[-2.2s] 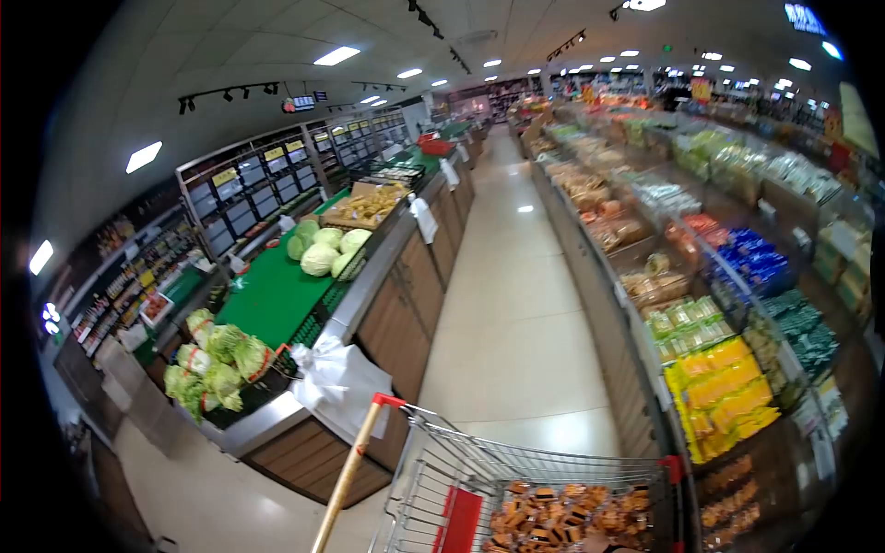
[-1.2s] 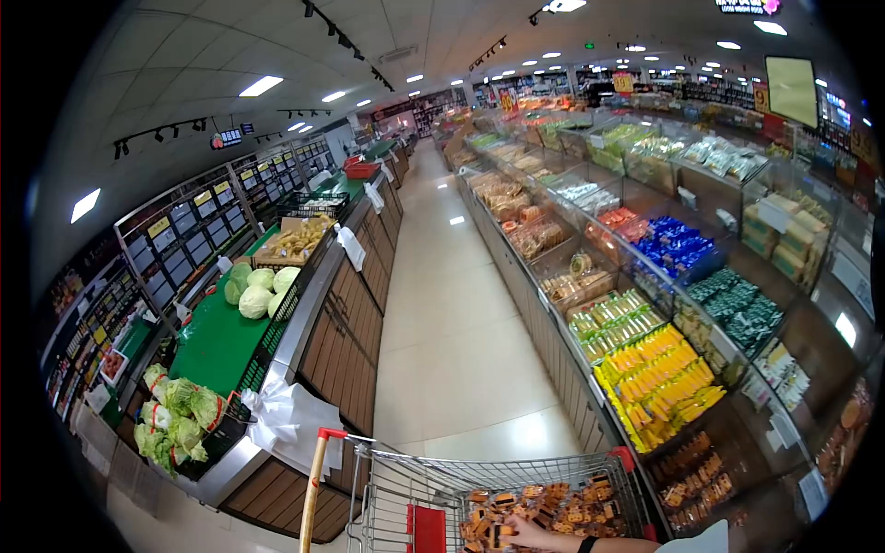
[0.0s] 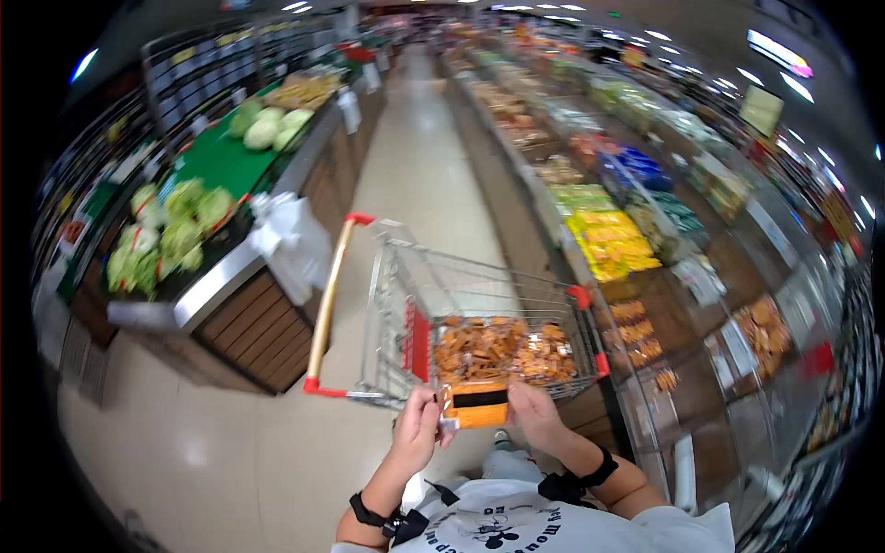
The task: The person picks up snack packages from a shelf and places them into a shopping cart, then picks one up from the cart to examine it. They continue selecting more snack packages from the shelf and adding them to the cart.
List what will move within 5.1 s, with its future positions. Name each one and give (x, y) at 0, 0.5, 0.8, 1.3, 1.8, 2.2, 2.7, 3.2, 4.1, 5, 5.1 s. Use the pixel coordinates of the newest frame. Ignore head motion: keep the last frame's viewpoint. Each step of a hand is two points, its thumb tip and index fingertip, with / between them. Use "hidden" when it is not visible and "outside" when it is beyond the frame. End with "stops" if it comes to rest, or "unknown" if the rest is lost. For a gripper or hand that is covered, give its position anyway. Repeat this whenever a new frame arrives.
orange snack packet with black stripe: (477, 404) (585, 428) (632, 423) (650, 400) (634, 414) (592, 414) (592, 364) (622, 355) (692, 373) (680, 368) (676, 369)
left hand: (432, 403)/(437, 408) (527, 414)/(519, 423) (576, 399)/(577, 407) (619, 409)/(619, 393) (591, 411)/(583, 403) (544, 418)/(539, 419) (573, 402)/(568, 372) (590, 364)/(592, 351) (670, 370)/(672, 357) (622, 360)/(620, 356) (624, 354)/(621, 351)
right hand: (510, 390)/(506, 412) (598, 424)/(591, 442) (641, 422)/(627, 441) (639, 433)/(627, 421) (639, 413)/(631, 392) (606, 409)/(592, 384) (578, 396)/(598, 377) outside/(649, 537) (682, 385)/(686, 382) (669, 378)/(673, 377) (669, 379)/(669, 378)

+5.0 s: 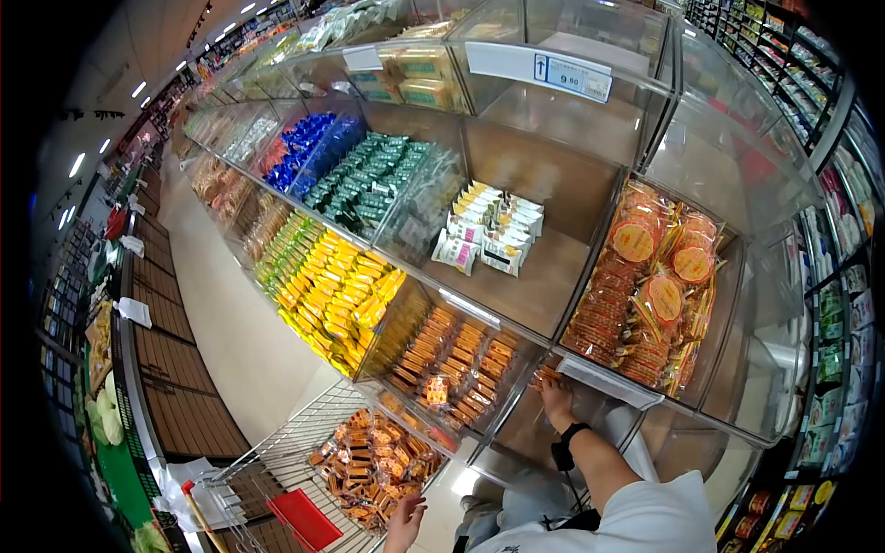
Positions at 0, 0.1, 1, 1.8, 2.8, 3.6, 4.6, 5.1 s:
orange snack packet with black stripe: (545, 379) (543, 379) hidden hidden (533, 403) stops
left hand: (420, 506)/(418, 496) (412, 509)/(410, 499) (365, 481)/(365, 478) (395, 474)/(383, 459) outside/(437, 551) outside outside outside
right hand: (544, 387)/(548, 380) (545, 385)/(546, 377) (478, 479)/(483, 472) (463, 502)/(469, 488) outside outside outside outside

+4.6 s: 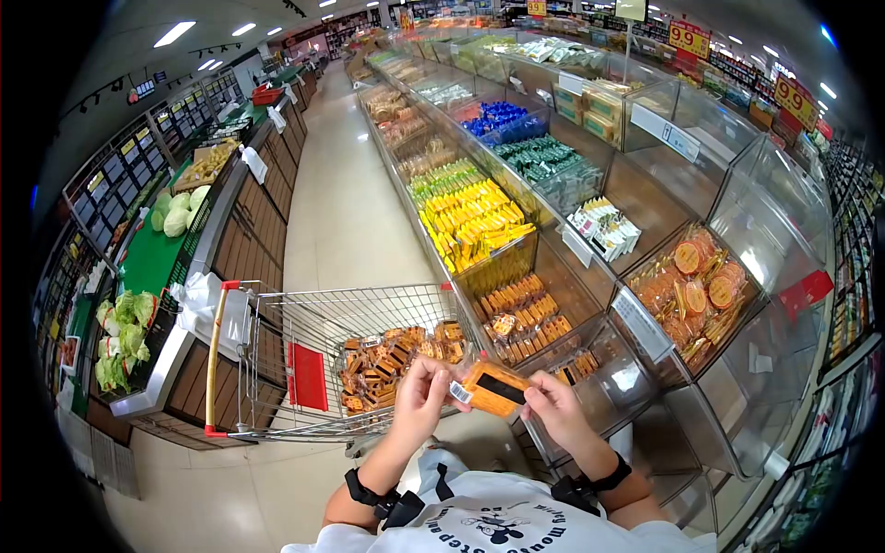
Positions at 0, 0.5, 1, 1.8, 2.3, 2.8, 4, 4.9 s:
orange snack packet with black stripe: (494, 390) (442, 435) (444, 396) (295, 394) (273, 376) (329, 393) (559, 381) hidden
left hand: (442, 371)/(447, 375) (456, 388)/(447, 387) (423, 398)/(417, 399) (285, 390)/(290, 401) (272, 394)/(291, 384) (327, 405)/(336, 393) (519, 367)/(524, 365) (519, 375)/(523, 373)
right hand: (525, 394)/(523, 400) (491, 440)/(492, 432) (476, 392)/(469, 392) (327, 397)/(326, 386) (292, 417)/(279, 397) (349, 405)/(343, 381) (559, 385)/(562, 380) (572, 367)/(583, 360)

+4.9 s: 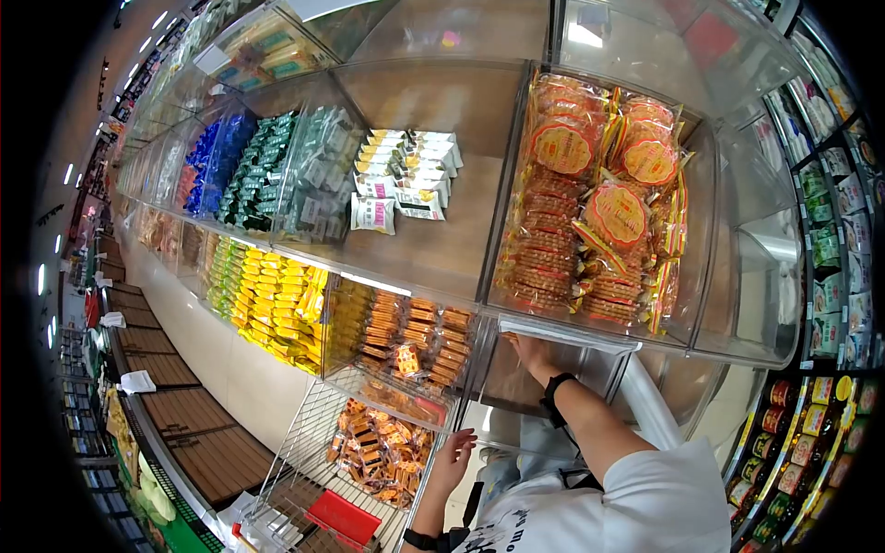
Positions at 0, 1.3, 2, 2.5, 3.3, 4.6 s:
orange snack packet with black stripe: hidden (503, 337) (505, 339) (503, 356) (499, 382) (499, 382)
left hand: (470, 444)/(471, 433) (448, 488)/(448, 479) (454, 495)/(454, 485) (473, 513)/(479, 493) outside (361, 550)/(372, 539)
right hand: (510, 341)/(513, 321) (510, 340)/(509, 331) (515, 345)/(515, 335) (460, 393)/(460, 387) (343, 535)/(330, 534) (325, 494)/(328, 491)

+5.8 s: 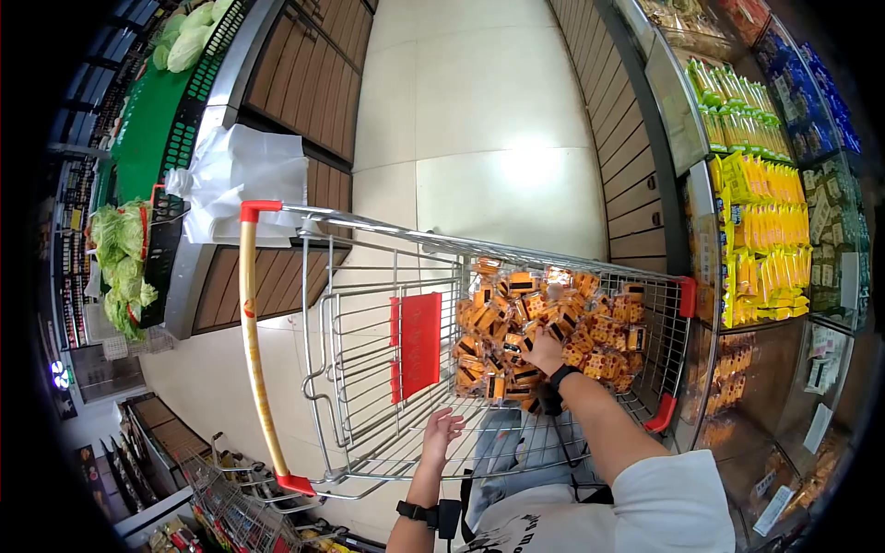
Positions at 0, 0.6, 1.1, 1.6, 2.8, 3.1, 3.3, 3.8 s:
orange snack packet with black stripe: (532, 336) (453, 547) outside outside outside outside outside outside
left hand: (448, 416)/(452, 410) (431, 546)/(439, 528) outside outside outside outside outside outside
right hand: (524, 353)/(539, 333) outside/(450, 545) outside outside outside outside outside outside

